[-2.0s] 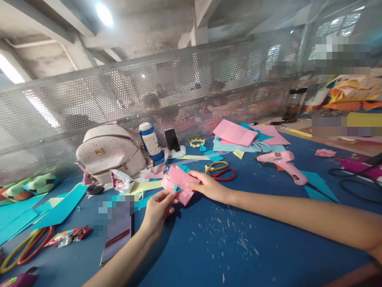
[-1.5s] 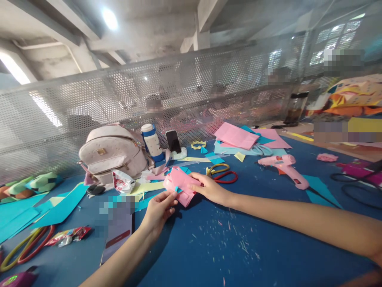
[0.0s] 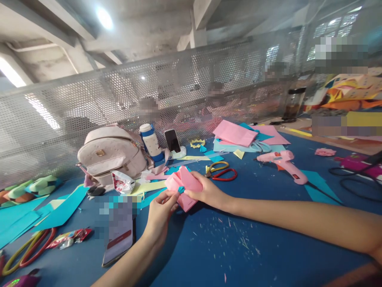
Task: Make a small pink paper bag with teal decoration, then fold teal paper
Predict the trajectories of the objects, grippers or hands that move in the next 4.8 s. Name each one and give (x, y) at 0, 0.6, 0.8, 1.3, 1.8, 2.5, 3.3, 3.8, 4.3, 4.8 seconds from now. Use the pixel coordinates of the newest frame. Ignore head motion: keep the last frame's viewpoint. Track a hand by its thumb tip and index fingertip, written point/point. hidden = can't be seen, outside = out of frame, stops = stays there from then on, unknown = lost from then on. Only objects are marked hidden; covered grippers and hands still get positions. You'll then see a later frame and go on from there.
small folded pink paper bag: (184, 187) (182, 186) (184, 188) (189, 191) stops
small folded teal paper decoration: (181, 190) (177, 188) (180, 190) (185, 189) (189, 193) (199, 207) (200, 206) (201, 208) stops
pink hot glue gun: (282, 161) (282, 161) (282, 161) (282, 161) (282, 161) (282, 161) (253, 169) (226, 177) (222, 180) (224, 181)
left hand: (181, 192)/(179, 196) (176, 190)/(174, 195) (180, 191)/(177, 194) (171, 184)/(179, 187) (187, 196)/(188, 200) (203, 210)/(203, 216) (204, 208)/(204, 217) stops
right hand: (184, 191)/(184, 178) (195, 178)/(183, 180) (186, 186)/(186, 186) (188, 185)/(189, 187) (190, 188)/(192, 190) (312, 173)/(319, 172) unknown

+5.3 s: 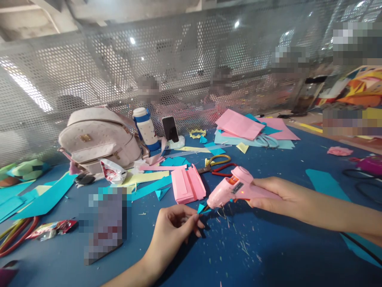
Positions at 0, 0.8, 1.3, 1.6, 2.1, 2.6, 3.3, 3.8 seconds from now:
pink hot glue gun: (237, 188) (239, 186) (238, 186) (239, 186) (240, 187) (248, 183) (260, 165) (274, 155)
right hand: (247, 200)/(233, 189) (247, 199)/(233, 190) (247, 198)/(230, 184) (247, 198)/(230, 179) (250, 200)/(235, 180) (256, 195)/(246, 190) (260, 176)/(251, 172) (271, 161)/(272, 161)

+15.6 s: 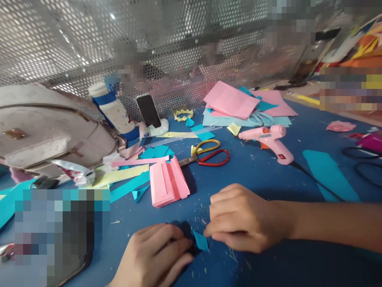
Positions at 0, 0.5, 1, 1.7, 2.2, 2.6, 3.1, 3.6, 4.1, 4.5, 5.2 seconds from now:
small folded pink paper bag: (168, 182) (168, 182) (168, 182) (168, 186) (170, 190) (169, 192) (168, 196) (165, 199) (171, 196) stops
small folded teal paper decoration: (201, 241) (198, 247) (187, 225) (156, 187) (162, 194) (160, 195) (155, 194) (150, 191) (153, 194) (156, 196) (158, 228)
left hand: (192, 255)/(195, 243) (198, 253)/(199, 243) (180, 222)/(184, 222) (154, 188)/(153, 189) (154, 195)/(158, 195) (155, 196)/(156, 196) (154, 195)/(152, 196) (147, 188)/(146, 192) (151, 191)/(149, 194) (154, 195)/(153, 197) (162, 225)/(158, 226)
right hand: (215, 236)/(214, 239) (219, 227)/(222, 237) (196, 202)/(192, 184) (176, 165)/(178, 165) (179, 169)/(178, 170) (175, 186)/(171, 189) (176, 199)/(167, 198) (176, 204)/(171, 205) (183, 202)/(178, 204) (179, 195)/(168, 197) (175, 195)/(156, 191)

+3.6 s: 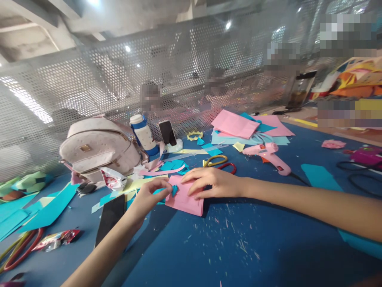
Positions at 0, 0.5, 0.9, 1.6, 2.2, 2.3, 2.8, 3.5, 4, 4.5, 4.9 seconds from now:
small folded pink paper bag: (186, 196) (191, 194) (192, 194) (191, 193) (190, 189) (190, 189) (187, 189) (186, 190) (186, 193) (183, 193) (181, 192)
small folded teal paper decoration: (174, 191) (177, 191) (179, 194) (183, 214) (182, 204) (182, 202) (178, 193) (181, 198) (180, 195) (180, 193) (179, 192)
left hand: (173, 187)/(170, 191) (176, 189)/(174, 192) (178, 193)/(177, 195) (186, 211)/(182, 214) (183, 200)/(180, 204) (181, 199)/(179, 202) (178, 189)/(178, 194) (180, 194)/(178, 198) (180, 193)/(179, 195) (179, 190)/(179, 192) (177, 188)/(172, 186)
right hand: (195, 198)/(191, 200) (201, 197)/(196, 199) (196, 193)/(188, 194) (194, 191)/(181, 188) (199, 191)/(178, 180) (199, 191)/(179, 178) (193, 190)/(177, 178) (195, 194)/(174, 183) (195, 194)/(173, 185) (195, 196)/(172, 183) (195, 201)/(174, 183)

